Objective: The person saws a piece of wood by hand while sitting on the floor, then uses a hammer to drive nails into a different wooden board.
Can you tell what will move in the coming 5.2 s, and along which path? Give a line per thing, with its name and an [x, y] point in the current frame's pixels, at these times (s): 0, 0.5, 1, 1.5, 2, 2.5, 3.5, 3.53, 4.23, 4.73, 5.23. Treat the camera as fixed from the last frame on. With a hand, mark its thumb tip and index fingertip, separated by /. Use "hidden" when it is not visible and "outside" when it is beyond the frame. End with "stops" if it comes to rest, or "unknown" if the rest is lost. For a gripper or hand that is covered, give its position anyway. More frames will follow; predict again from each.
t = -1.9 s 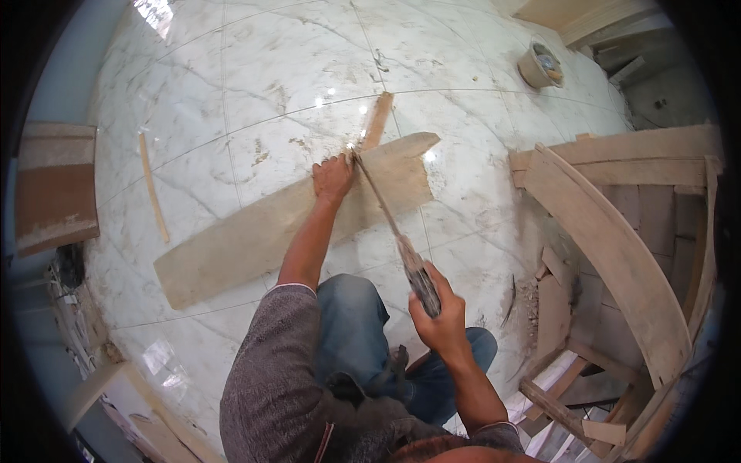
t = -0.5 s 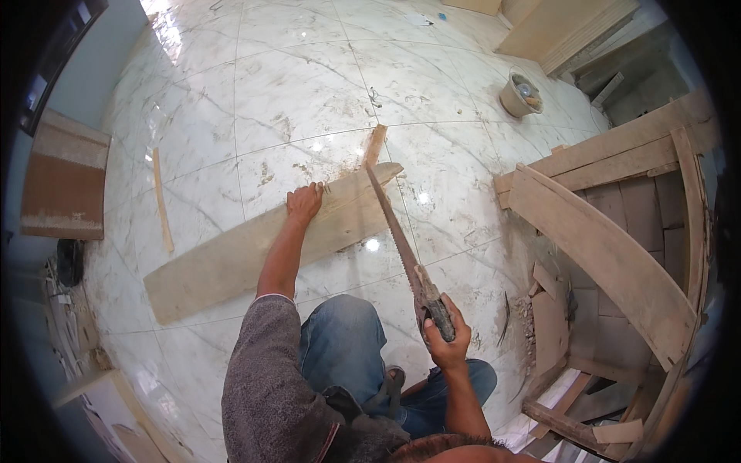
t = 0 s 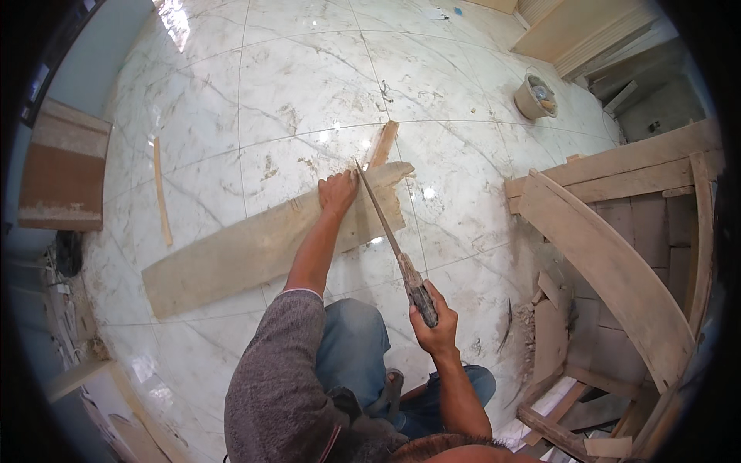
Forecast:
hand saw: [398, 252] [401, 249] [392, 236] [399, 250] [391, 229] [399, 251] [410, 255] [409, 256] [408, 258] [398, 235] [414, 246]
right hand: [413, 309]/[427, 282] [417, 301]/[429, 274] [410, 291]/[420, 266] [411, 295]/[422, 271] [408, 281]/[419, 255] [414, 301]/[424, 274] [430, 313]/[442, 286] [430, 314]/[442, 286] [425, 317]/[436, 290] [416, 287]/[426, 262] [434, 297]/[442, 274]

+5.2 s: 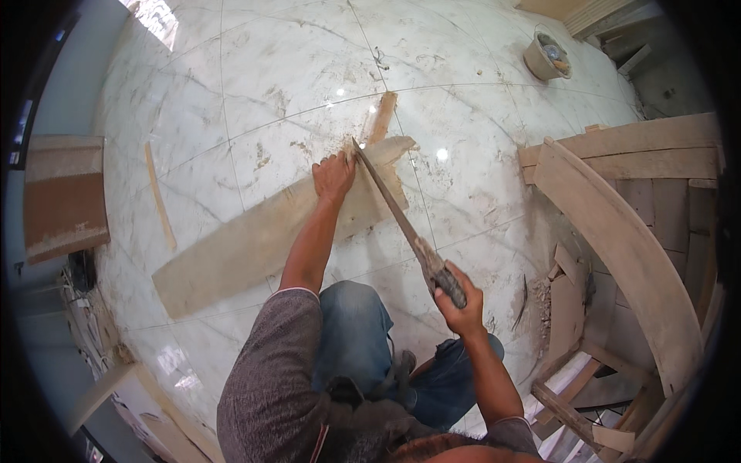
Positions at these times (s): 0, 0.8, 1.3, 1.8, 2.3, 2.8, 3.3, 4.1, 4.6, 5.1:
hand saw: [413, 234] [396, 221] [403, 245] [394, 215] [400, 233] [391, 217] [479, 284] [408, 262] [400, 259] [392, 252]
long wooden board with a jagged end: [285, 230] [284, 233] [281, 236] [284, 234] [278, 236] [278, 235] [272, 236] [259, 253] stops
left hand: [351, 155]/[341, 163] [353, 153]/[344, 161] [347, 156]/[338, 164] [354, 155]/[346, 158] [345, 160]/[339, 161] [351, 163]/[343, 168] [344, 156]/[338, 162] [350, 166]/[342, 169] [351, 167]/[342, 178] [349, 169]/[340, 178]
right hand: [437, 290]/[445, 263] [419, 273]/[430, 246] [423, 300]/[435, 268] [415, 267]/[425, 239] [426, 286]/[437, 255] [415, 268]/[426, 239] [492, 371]/[505, 342] [425, 322]/[440, 296] [419, 317]/[432, 291] [411, 310]/[423, 283]

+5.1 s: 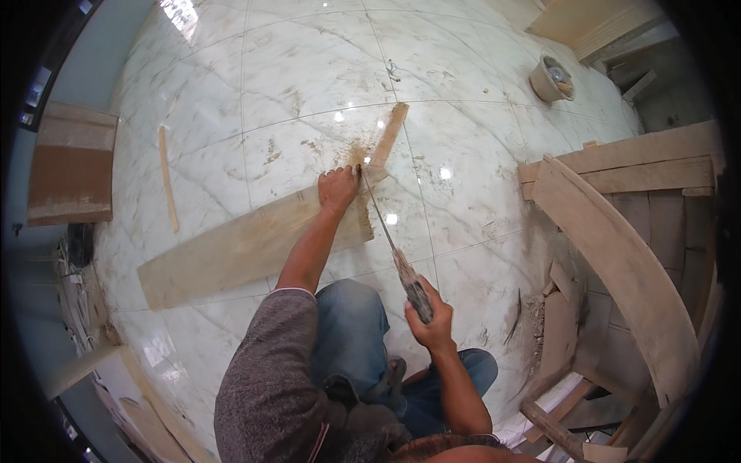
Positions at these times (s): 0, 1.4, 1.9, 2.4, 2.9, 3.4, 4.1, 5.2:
hand saw: [395, 249] [404, 234] [405, 249] [400, 242] [408, 259] [413, 267] [402, 254] [396, 252]
right hand: [409, 307]/[423, 281] [422, 293]/[439, 264] [421, 312]/[437, 283] [415, 300]/[429, 273] [422, 319]/[437, 294] [427, 330]/[445, 306] [414, 315]/[429, 292] [404, 310]/[422, 286]

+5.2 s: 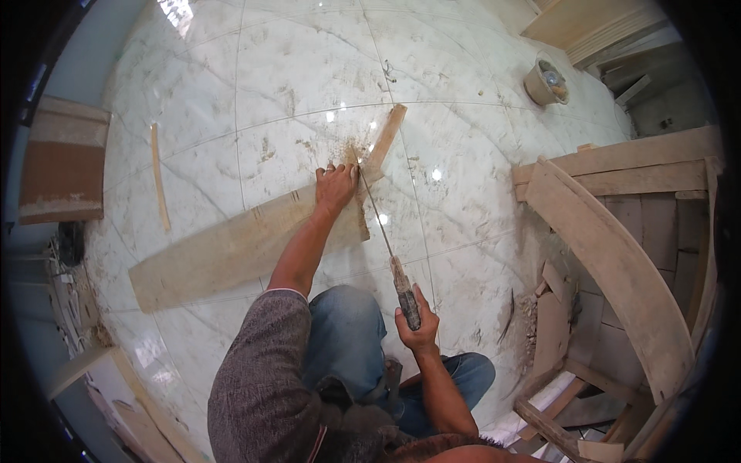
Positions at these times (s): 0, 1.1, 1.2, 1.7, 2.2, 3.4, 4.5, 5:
hand saw: [390, 252] [390, 233] [397, 241] [392, 231] [402, 237] [568, 318] hidden [665, 351]
long wooden board with a jagged end: [256, 243] [259, 241] [256, 243] [255, 243] [254, 246] [221, 282] hidden hidden
left hand: [356, 169]/[349, 170] [361, 166]/[353, 175] [358, 166]/[349, 174] [360, 166]/[351, 173] [359, 168]/[351, 173] [318, 232]/[309, 202] unknown
right hand: [399, 310]/[416, 286] [403, 291]/[417, 267] [410, 302]/[423, 278] [407, 287]/[419, 264] [422, 288]/[434, 267] [561, 407]/[574, 373] unknown

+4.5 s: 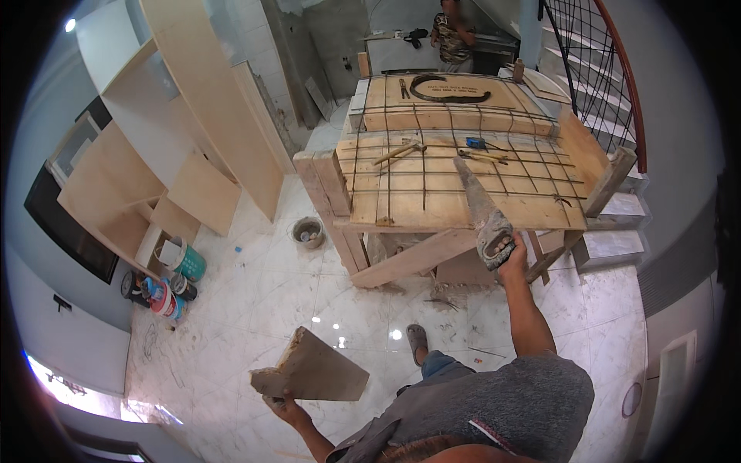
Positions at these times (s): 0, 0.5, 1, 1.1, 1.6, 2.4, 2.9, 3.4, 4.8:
hand saw: [484, 213] [478, 196] [468, 178] stops
long wooden board with a jagged end: [313, 370] [274, 311] [288, 263] [291, 255] [277, 254] [277, 219] [308, 207] [304, 246] [295, 226]
claw hammer with wooden handle: [402, 152] [402, 152] [402, 152] [402, 152] [402, 152] [418, 143] [365, 111] [307, 134] [298, 117]
left hand: [286, 389]/[271, 382] [241, 323]/[227, 321] [260, 276]/[244, 269] [264, 269]/[250, 259] [249, 272]/[229, 275] [239, 221]/[231, 226] [286, 160]/[289, 172] [292, 173]/[296, 188] [293, 171]/[288, 184]
right hand: [514, 230]/[509, 240] [509, 213]/[503, 215] [443, 201]/[444, 194] [376, 204]/[375, 189] [354, 155]/[357, 152] [412, 144]/[422, 134] [373, 127]/[367, 120] [320, 142]/[308, 133] [302, 134]/[304, 131]

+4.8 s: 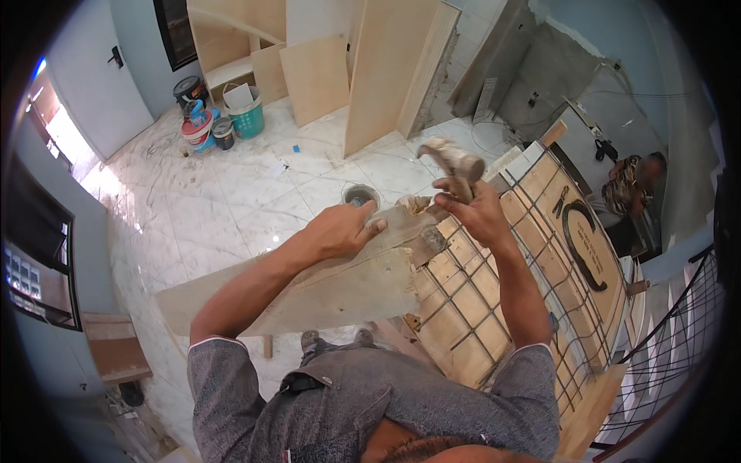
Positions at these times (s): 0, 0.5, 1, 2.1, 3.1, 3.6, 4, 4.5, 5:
long wooden board with a jagged end: [324, 289] [307, 307] [331, 276] [324, 271] [304, 251] stops
claw hammer with wooden handle: [460, 182] [378, 182] [457, 186] [483, 192] [437, 192] [427, 192] [431, 193] [464, 193] [429, 188]
left hand: [385, 223]/[368, 218] [341, 266]/[334, 251] [392, 210]/[381, 205] [320, 228]/[305, 238] [323, 203]/[301, 215] stops
right hand: [440, 198]/[447, 190] [367, 210]/[374, 197] [432, 205]/[446, 193] [458, 202]/[470, 198] [441, 205]/[441, 183] [435, 204]/[436, 187] [436, 206]/[436, 188] [442, 205]/[442, 183] [434, 202]/[436, 187]

